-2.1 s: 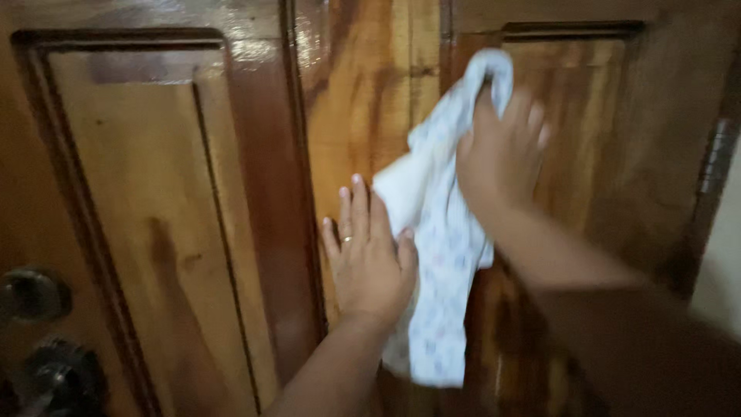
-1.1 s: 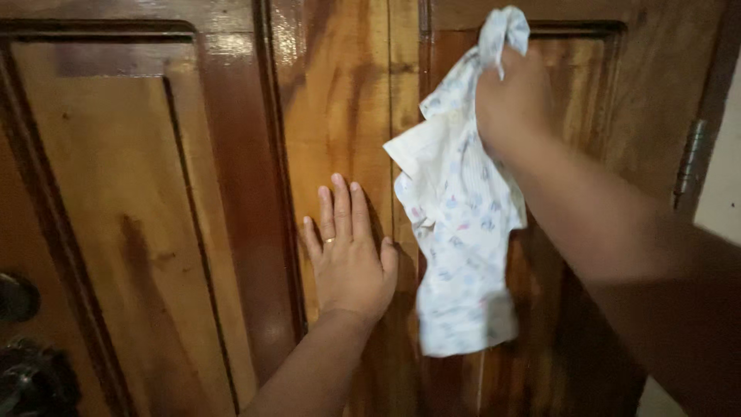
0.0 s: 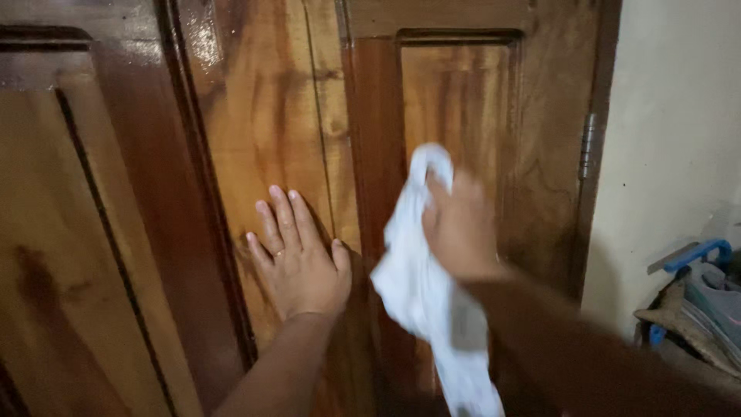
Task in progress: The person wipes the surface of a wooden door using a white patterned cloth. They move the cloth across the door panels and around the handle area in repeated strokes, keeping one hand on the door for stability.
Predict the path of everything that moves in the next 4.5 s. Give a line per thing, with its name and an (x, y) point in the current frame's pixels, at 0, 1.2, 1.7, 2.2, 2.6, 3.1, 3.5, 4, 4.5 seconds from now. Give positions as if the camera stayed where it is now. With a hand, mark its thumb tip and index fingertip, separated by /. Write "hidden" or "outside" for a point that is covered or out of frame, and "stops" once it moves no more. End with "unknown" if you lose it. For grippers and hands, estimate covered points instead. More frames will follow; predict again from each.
white patterned cloth: (428, 284) (446, 248) (471, 231) (487, 282) (500, 200) (563, 259) (571, 265) (566, 211) (567, 301)
left hand: (333, 242)/(289, 192) (370, 244)/(332, 191) (421, 251)/(364, 208) (407, 255)/(359, 211) (406, 255)/(358, 212) (452, 242)/(421, 186) (540, 225)/(509, 165) (531, 243)/(505, 171) (531, 246)/(507, 171)
right hand: (431, 212)/(426, 177) (457, 176)/(460, 138) (481, 154)/(482, 118) (491, 210)/(488, 181) (533, 125)/(538, 95) (562, 192)/(563, 156) (568, 199)/(564, 168) (587, 144)/(595, 109) (571, 258)/(563, 225)

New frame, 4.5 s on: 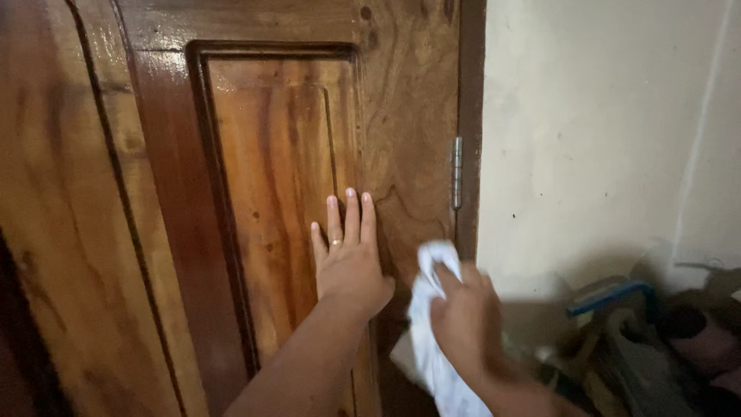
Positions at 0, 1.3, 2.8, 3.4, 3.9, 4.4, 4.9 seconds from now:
white patterned cloth: (431, 342) (370, 315) (273, 322) (266, 294) (223, 353) (168, 404) (145, 331)
left hand: (386, 278)/(362, 195) (324, 290)/(310, 227) (229, 327)/(222, 261) (181, 357)/(189, 274) (148, 369)/(150, 284) (36, 387)/(50, 294) (26, 380)/(25, 292)
right hand: (443, 293)/(440, 255) (364, 233)/(349, 207) (270, 248)/(260, 210) (258, 213)/(255, 172) (219, 266)/(216, 217) (180, 314)/(179, 276) (137, 237)/(125, 199)

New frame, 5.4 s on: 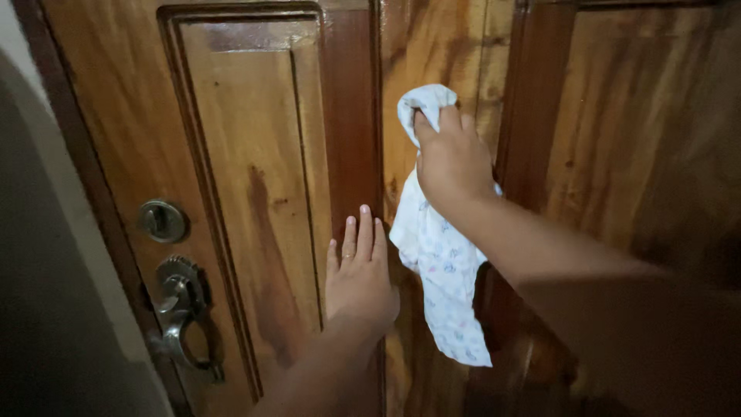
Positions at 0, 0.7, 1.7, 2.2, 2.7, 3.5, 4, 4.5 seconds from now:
white patterned cloth: (438, 234) (411, 269) (327, 255) (326, 325) (288, 323) (240, 343) (212, 352) (217, 355)
left hand: (382, 283)/(372, 219) (351, 296)/(337, 234) (282, 311)/(278, 247) (290, 309)/(285, 249) (226, 320)/(211, 259) (190, 347)/(177, 290) (192, 350)/(176, 291) (183, 352)/(172, 291)
right hand: (427, 156)/(415, 122) (402, 191)/(384, 158) (324, 190)/(312, 152) (319, 251)/(311, 217) (255, 254)/(237, 240) (209, 288)/(187, 270) (203, 298)/(186, 265) (215, 307)/(225, 275)

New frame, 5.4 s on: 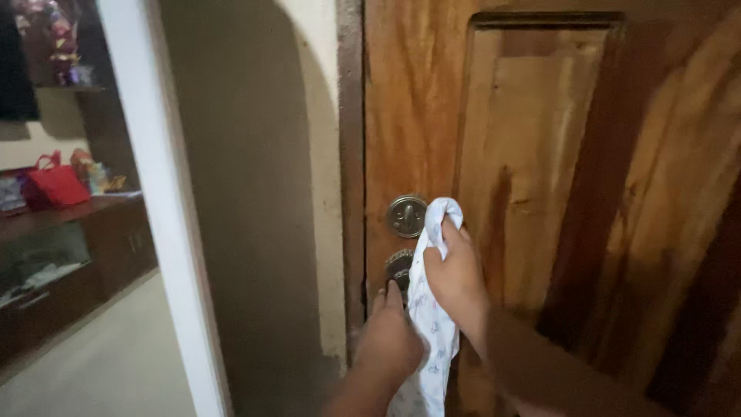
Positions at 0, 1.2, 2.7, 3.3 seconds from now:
white patterned cloth: (431, 310) (469, 323) (480, 337) (482, 336)
left hand: (407, 328)/(383, 280) (435, 307)/(394, 253) (416, 290)/(408, 262) (419, 286)/(409, 264)
right hand: (434, 246)/(435, 210) (460, 262)/(446, 232) (468, 286)/(456, 256) (479, 281)/(456, 256)

